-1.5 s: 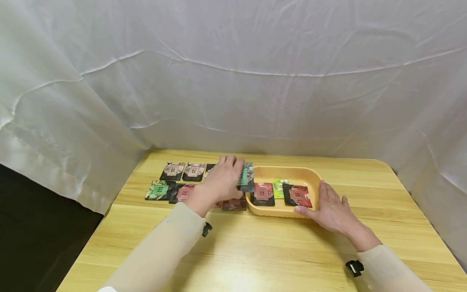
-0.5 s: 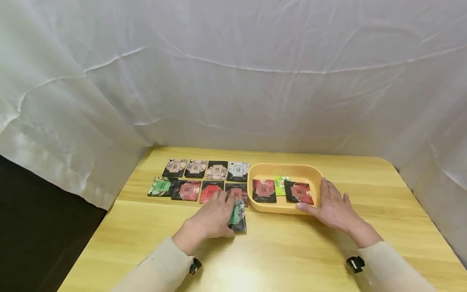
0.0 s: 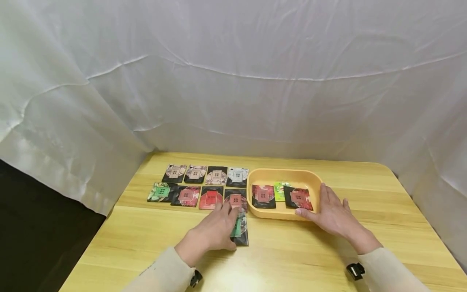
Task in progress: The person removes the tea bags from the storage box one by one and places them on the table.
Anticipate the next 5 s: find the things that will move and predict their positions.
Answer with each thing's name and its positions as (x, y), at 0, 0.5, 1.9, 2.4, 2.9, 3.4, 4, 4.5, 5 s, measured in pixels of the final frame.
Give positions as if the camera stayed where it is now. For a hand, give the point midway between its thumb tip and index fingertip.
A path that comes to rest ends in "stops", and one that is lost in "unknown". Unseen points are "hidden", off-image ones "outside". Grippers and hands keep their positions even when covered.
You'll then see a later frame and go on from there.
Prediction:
black tea bag with pink label: (263, 196) (263, 196) (263, 196) (270, 197) (271, 199) (271, 200) (274, 196) (278, 193) (280, 194)
left hand: (239, 229) (241, 230) (262, 192) (267, 204) (270, 203) (274, 195) (275, 195) (278, 196) (279, 197)

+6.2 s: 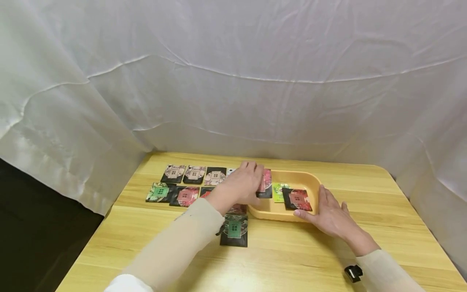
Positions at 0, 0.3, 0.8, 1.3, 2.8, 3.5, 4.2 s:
black tea bag with pink label: (264, 182) (239, 184) (209, 207) (209, 222) stops
left hand: (264, 185) (238, 186) (209, 212) (208, 226) (208, 229) (269, 193) (301, 198)

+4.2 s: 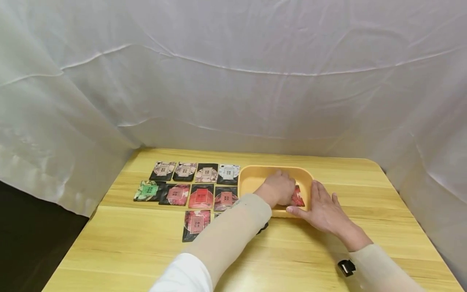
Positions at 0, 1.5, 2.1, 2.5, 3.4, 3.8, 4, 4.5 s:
red and black tea bag: (295, 196) (274, 189) (263, 185) (234, 182) (169, 216) (170, 220) (171, 220) (168, 226)
left hand: (294, 194) (270, 188) (261, 185) (233, 185) (171, 213) (171, 219) (171, 220) (192, 198)

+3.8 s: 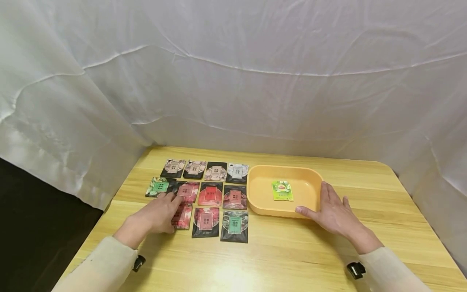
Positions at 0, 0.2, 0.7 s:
left hand: (181, 216) (180, 216) (202, 196)

